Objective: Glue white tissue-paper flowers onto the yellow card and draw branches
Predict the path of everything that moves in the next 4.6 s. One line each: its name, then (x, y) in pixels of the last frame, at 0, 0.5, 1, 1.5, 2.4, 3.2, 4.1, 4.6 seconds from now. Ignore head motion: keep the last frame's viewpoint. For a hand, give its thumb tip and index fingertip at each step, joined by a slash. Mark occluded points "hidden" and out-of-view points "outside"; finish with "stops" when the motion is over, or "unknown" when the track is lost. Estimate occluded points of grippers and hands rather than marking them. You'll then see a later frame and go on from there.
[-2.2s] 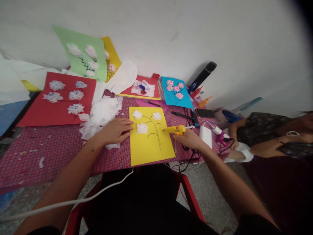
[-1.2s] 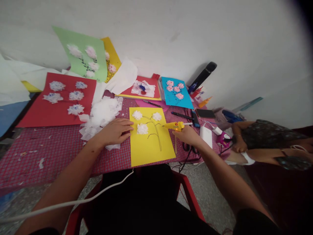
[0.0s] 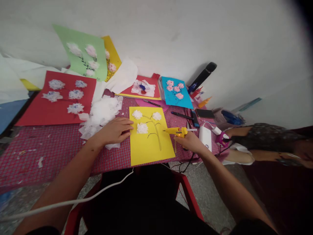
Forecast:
yellow hot glue gun: (178, 132) (177, 131) (177, 130) (175, 127) (180, 123) stops
left hand: (130, 133)/(134, 130) (130, 133)/(134, 130) (130, 133)/(134, 130) (130, 133)/(133, 130) (130, 133)/(134, 130) (118, 122)/(122, 120) (112, 139)/(111, 142) (112, 140)/(113, 140)
right hand: (175, 138)/(176, 139) (176, 138)/(176, 139) (177, 134)/(178, 137) (175, 132)/(177, 134) (178, 122)/(177, 125) (176, 140)/(178, 142) (175, 148)/(171, 143) (166, 148)/(164, 144)

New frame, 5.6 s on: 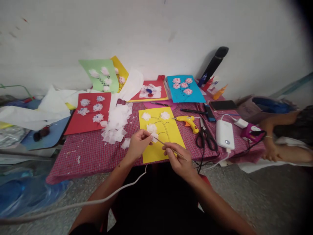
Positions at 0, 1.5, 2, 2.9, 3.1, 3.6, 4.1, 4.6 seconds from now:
thin wooden stick: (168, 147) (187, 119) (186, 118) (180, 112) (181, 111) (179, 112) (179, 112) (182, 112)
small white tissue piece: (153, 136) (172, 124) (173, 124) hidden hidden hidden hidden hidden
left hand: (153, 136)/(150, 137) (170, 127)/(173, 123) (172, 127)/(175, 123) (171, 121)/(173, 120) (171, 121)/(172, 121) (168, 121)/(172, 121) (171, 122)/(173, 121) (171, 121)/(173, 121)
right hand: (168, 149)/(163, 146) (181, 118)/(180, 122) (179, 121)/(177, 121) (176, 115)/(174, 118) (175, 115)/(174, 118) (175, 116)/(173, 119) (175, 117)/(174, 120) (177, 115)/(176, 119)

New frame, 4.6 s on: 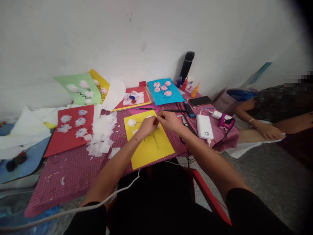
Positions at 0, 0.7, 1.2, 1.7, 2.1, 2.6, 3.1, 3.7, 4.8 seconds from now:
thin wooden stick: (160, 114) (172, 132) (122, 146) (127, 140) (128, 138) (132, 137) (165, 120) (166, 123) (162, 136)
small white tissue piece: (114, 152) (114, 152) (114, 152) (114, 151) (115, 148) (117, 144) (152, 126) (152, 128) (151, 136)
left hand: (155, 124)/(158, 123) (117, 129)/(118, 127) (102, 152)/(105, 149) (106, 151)/(108, 146) (120, 150)/(114, 139) (114, 151)/(112, 141) (132, 140)/(132, 133) (153, 130)/(152, 133) (153, 141)/(153, 138)
right hand: (159, 117)/(159, 121) (169, 133)/(167, 132) (117, 149)/(115, 153) (122, 140)/(122, 144) (123, 139)/(123, 141) (128, 136)/(128, 139) (162, 120)/(160, 122) (162, 123)/(160, 125) (155, 137)/(153, 137)

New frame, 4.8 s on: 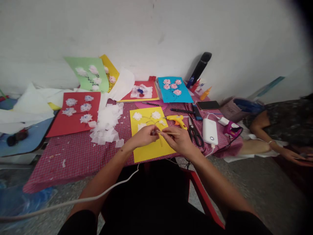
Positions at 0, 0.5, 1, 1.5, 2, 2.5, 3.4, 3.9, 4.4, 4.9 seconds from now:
thin wooden stick: (170, 133) (167, 138) (173, 125) (168, 111) (165, 113) (165, 113) (166, 111) (155, 128) (130, 139) (137, 136)
small white tissue piece: (119, 143) (119, 143) (119, 143) (119, 143) (119, 143) (119, 143) (119, 143) (119, 143) (119, 143) (125, 139)
left hand: (159, 137)/(159, 135) (160, 138)/(158, 134) (162, 131)/(161, 134) (160, 122)/(160, 125) (159, 123)/(161, 125) (159, 123)/(161, 125) (158, 124)/(161, 124) (116, 121)/(117, 117) (108, 143)/(110, 140) (119, 144)/(120, 134)
right hand: (162, 134)/(161, 133) (162, 138)/(158, 136) (167, 126)/(165, 127) (165, 114)/(166, 118) (162, 116)/(163, 119) (162, 117)/(163, 120) (164, 115)/(164, 118) (153, 129)/(151, 129) (127, 142)/(124, 144) (134, 137)/(132, 138)

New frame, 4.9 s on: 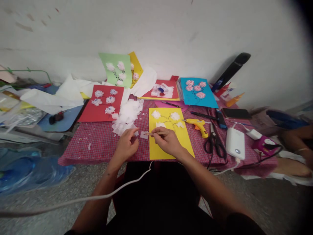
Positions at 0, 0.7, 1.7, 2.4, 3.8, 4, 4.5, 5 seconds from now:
thin wooden stick: (156, 133) (170, 137) (166, 140) (170, 137) (192, 117) (191, 118) stops
small white tissue piece: (144, 134) (145, 135) (151, 134) (155, 136) hidden hidden hidden hidden
left hand: (137, 138)/(140, 129) (142, 133)/(142, 135) (149, 134)/(146, 134) (156, 136)/(153, 133) (182, 126)/(182, 127) (183, 126)/(181, 127) (179, 124)/(180, 124) (184, 126)/(182, 126)
right hand: (154, 134)/(151, 135) (167, 138)/(164, 138) (167, 142)/(163, 140) (172, 136)/(169, 139) (189, 119)/(189, 123) stops

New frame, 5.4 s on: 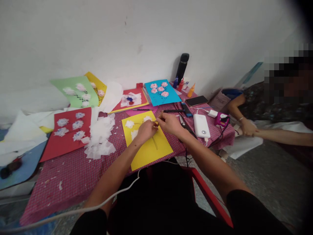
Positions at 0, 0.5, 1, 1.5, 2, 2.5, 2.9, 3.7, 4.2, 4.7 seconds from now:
thin wooden stick: (159, 118) (149, 133) (118, 143) (126, 139) (131, 140) (138, 135) (145, 118) (151, 117) stops
small white tissue piece: hidden hidden (109, 150) (116, 148) (119, 144) (129, 143) (136, 130) hidden hidden hidden
left hand: (156, 128)/(156, 127) (116, 153)/(118, 152) (104, 155)/(106, 151) (115, 151)/(115, 145) (119, 145)/(119, 144) (131, 145)/(130, 141) (138, 131)/(138, 130) (149, 129)/(150, 131) (152, 128)/(151, 129) (147, 131)/(149, 128)
right hand: (158, 119)/(158, 122) (146, 133)/(144, 136) (115, 145)/(112, 148) (122, 142)/(120, 145) (128, 141)/(126, 142) (135, 136)/(136, 138) (141, 119)/(144, 122) (150, 122)/(151, 125) stops

